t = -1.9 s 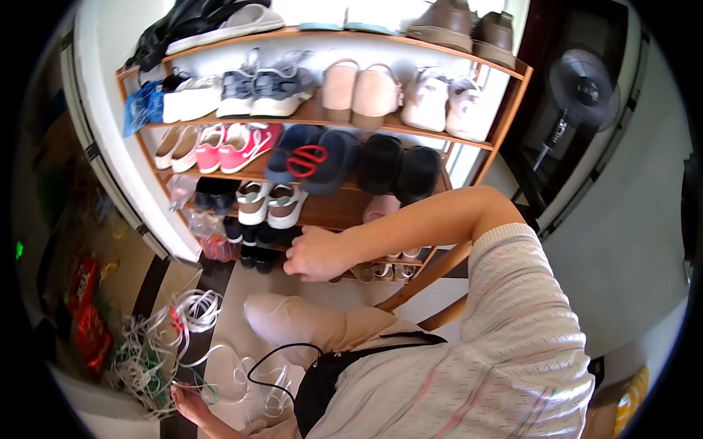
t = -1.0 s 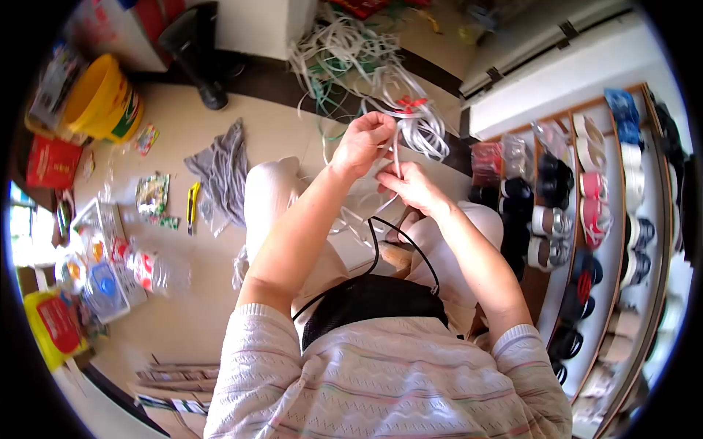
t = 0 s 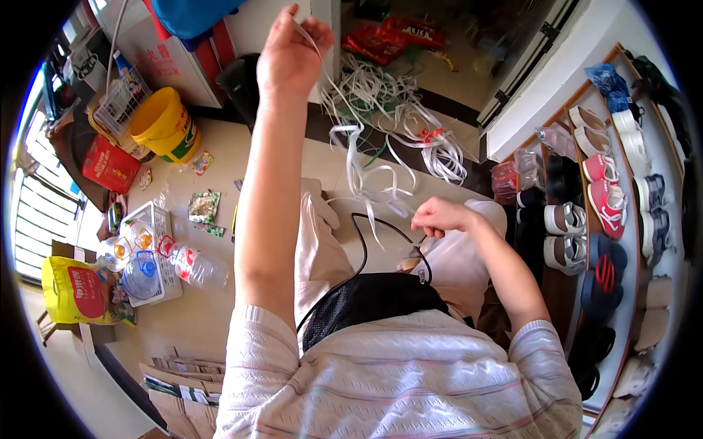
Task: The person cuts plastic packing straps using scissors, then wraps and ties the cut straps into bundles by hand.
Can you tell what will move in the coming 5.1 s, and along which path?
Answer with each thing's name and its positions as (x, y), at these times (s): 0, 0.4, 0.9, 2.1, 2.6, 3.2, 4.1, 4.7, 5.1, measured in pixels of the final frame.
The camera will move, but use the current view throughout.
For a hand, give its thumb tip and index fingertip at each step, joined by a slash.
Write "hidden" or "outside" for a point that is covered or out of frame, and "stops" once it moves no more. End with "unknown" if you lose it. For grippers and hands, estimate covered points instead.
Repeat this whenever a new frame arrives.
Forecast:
white plastic packing strap: (354, 143) (260, 47) (387, 180) (435, 151) (443, 144) (483, 156) (430, 177) (488, 190) (488, 199)
right hand: (416, 222)/(418, 231) (510, 174)/(508, 179) (549, 95)/(533, 89) (476, 157)/(463, 147) (493, 174)/(485, 141) (491, 134)/(491, 143) (446, 205)/(438, 196) (452, 216)/(448, 190) (539, 149)/(523, 144)

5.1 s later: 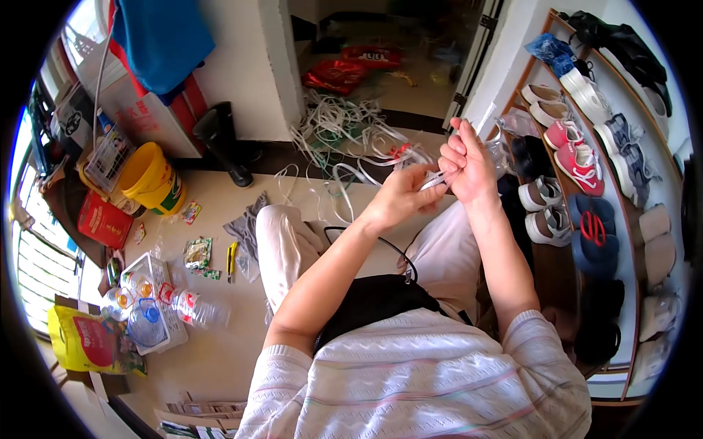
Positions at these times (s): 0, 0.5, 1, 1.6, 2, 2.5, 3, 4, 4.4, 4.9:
white plastic packing strap: (435, 180) (432, 152) (391, 165) (401, 147) (433, 165) (416, 107) (429, 135) (467, 135) (459, 113) (427, 166)
left hand: (448, 192)/(444, 172) (422, 145)/(414, 152) (382, 102)/(375, 123) (392, 85)/(398, 91) (426, 157)/(427, 178) (424, 194)/(425, 190) (400, 122)/(396, 115) (441, 153)/(446, 165) (424, 169)/(419, 158) (406, 169)/(408, 160)
right hand: (469, 122)/(454, 123) (486, 125)/(477, 153) (422, 151)/(415, 169) (395, 161)/(389, 174) (463, 108)/(449, 127) (421, 125)/(423, 127) (432, 162)/(427, 177) (496, 73)/(493, 90) (446, 124)/(448, 143) (423, 182)/(434, 188)

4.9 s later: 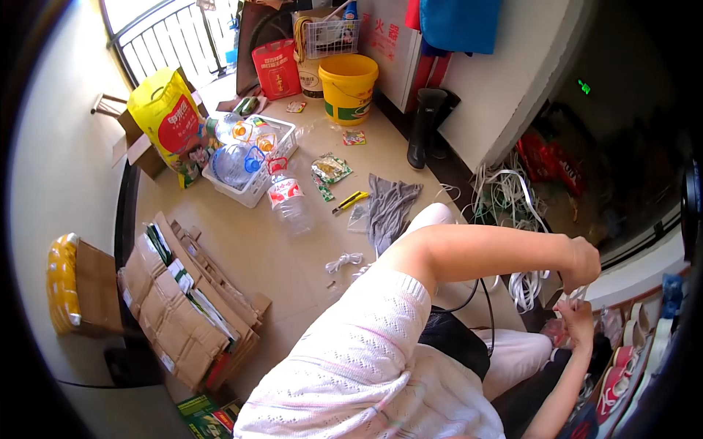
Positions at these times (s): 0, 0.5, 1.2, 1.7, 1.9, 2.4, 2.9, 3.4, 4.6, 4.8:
white plastic packing strap: (573, 295) (553, 315) (572, 293) (574, 319) (569, 330) (606, 301) (632, 281) (595, 313) (591, 319) (615, 293)
left hand: (568, 286)/(572, 281) (558, 312)/(555, 309) (567, 283)/(572, 285) (586, 279)/(588, 285) (588, 276)/(595, 287) (567, 309)/(566, 306) (592, 300)/(581, 308) (595, 268)/(587, 273) (600, 300)/(588, 305) (583, 318)/(579, 315)
right hand: (559, 302)/(558, 312) (538, 339)/(543, 340) (576, 322)/(578, 310) (568, 347)/(549, 345) (560, 363)/(545, 356) (594, 310)/(591, 321) (622, 287)/(618, 296) (593, 332)/(590, 322) (587, 333)/(585, 324) (607, 303)/(606, 307)

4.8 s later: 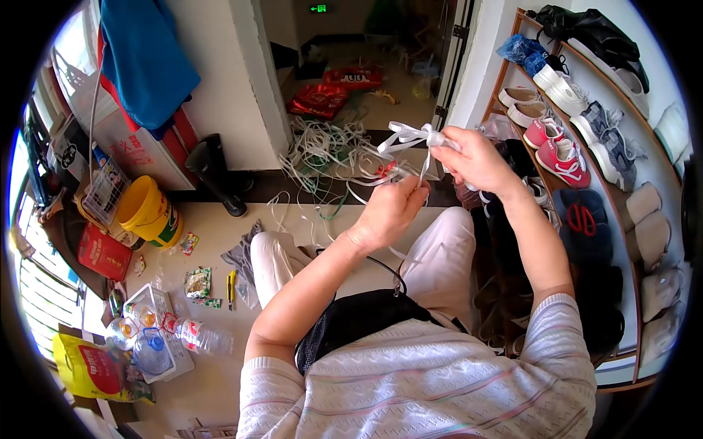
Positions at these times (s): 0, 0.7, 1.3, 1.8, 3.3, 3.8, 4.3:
white plastic packing strap: (433, 138) (433, 156) (424, 194) (415, 208) (395, 185) stops
left hand: (426, 193)/(422, 193) (420, 209)/(412, 210) (404, 184)/(410, 184) (409, 214)/(403, 211) (394, 210)/(393, 221) (381, 209)/(376, 223) (385, 209)/(379, 221)
right hand: (433, 155)/(440, 158) (433, 170)/(443, 181) (431, 211)/(428, 217) (405, 224)/(411, 219) (391, 191)/(391, 209) (391, 186)/(386, 205) (400, 186)/(381, 195)

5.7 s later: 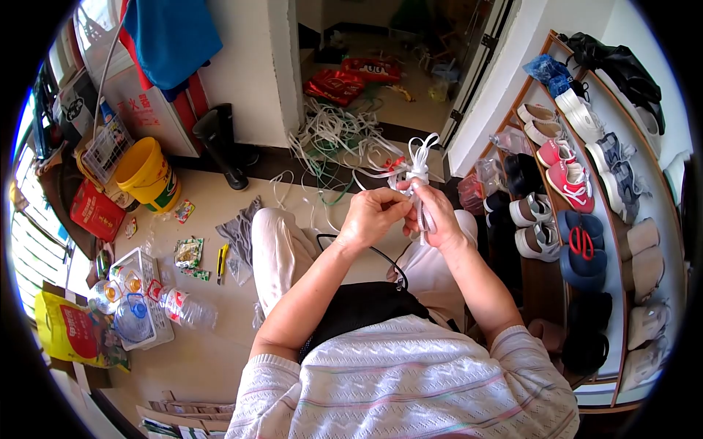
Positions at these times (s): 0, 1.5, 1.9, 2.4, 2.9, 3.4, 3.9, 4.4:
white plastic packing strap: (418, 176) (402, 174) (404, 177) (400, 186) (400, 183) (404, 180) (411, 176) (413, 176)
left hand: (408, 204)/(410, 210) (401, 187)/(407, 197) (400, 194)/(403, 205) (398, 196)/(395, 208) (400, 202)/(398, 199) (404, 207)/(399, 211) (407, 210)/(403, 206) (407, 206)/(403, 204)
right hand: (421, 180)/(401, 189) (407, 186)/(388, 188) (410, 190)/(391, 191) (405, 200)/(390, 208) (405, 198)/(387, 200) (411, 194)/(391, 193) (420, 189)/(396, 192) (420, 194)/(396, 191)

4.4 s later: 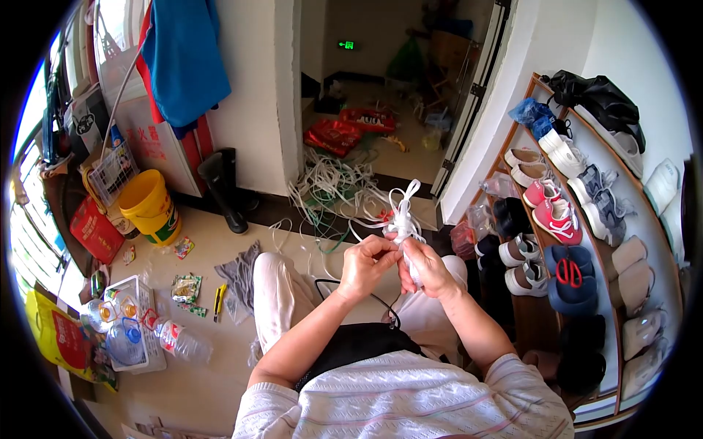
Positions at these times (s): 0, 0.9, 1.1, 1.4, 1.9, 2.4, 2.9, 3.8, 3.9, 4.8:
white plastic packing strap: (403, 225) (386, 236) (377, 239) (373, 243) (325, 235) (289, 241) (291, 243) (264, 231) (235, 243) hidden
left hand: (399, 252)/(395, 250) (383, 232)/(387, 227) (379, 232)/(386, 233) (371, 230)/(382, 234) (317, 214)/(326, 216) (273, 228)/(287, 225) (277, 229)/(292, 225) (250, 221)/(265, 216) (221, 236)/(234, 229) (259, 236)/(257, 236)
right hand: (409, 241)/(388, 239) (391, 253)/(378, 263) (381, 256)/(370, 267) (379, 257)/(370, 270) (419, 235)/(423, 227) (421, 266)/(427, 253) (417, 265)/(420, 252) (432, 240)/(435, 242) (436, 242)/(438, 244) (428, 245)/(430, 247)

